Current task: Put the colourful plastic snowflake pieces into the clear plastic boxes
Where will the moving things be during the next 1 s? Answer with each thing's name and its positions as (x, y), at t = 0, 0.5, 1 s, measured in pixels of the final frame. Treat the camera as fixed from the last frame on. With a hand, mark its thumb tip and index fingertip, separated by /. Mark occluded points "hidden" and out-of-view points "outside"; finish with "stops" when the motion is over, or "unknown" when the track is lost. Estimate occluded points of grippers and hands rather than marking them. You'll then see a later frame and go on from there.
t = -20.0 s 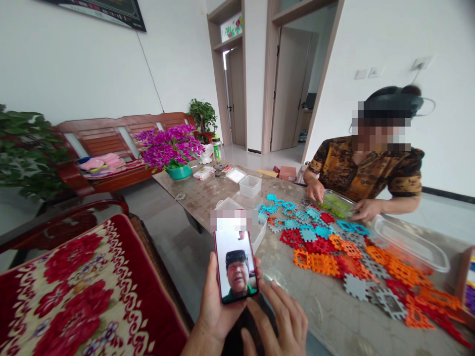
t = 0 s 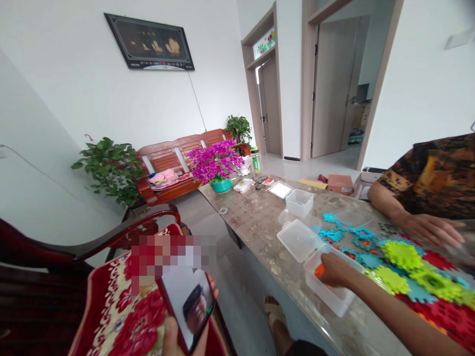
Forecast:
smartphone in red case: (188, 305) (194, 300) (198, 295)
orange plastic snowflake piece: (320, 271) (325, 277) (343, 283)
left hand: (157, 314)/(176, 292) (168, 305)/(186, 287) (180, 302)/(189, 284)
right hand: (324, 273)/(324, 267) (330, 280)/(329, 271) (348, 290)/(345, 281)

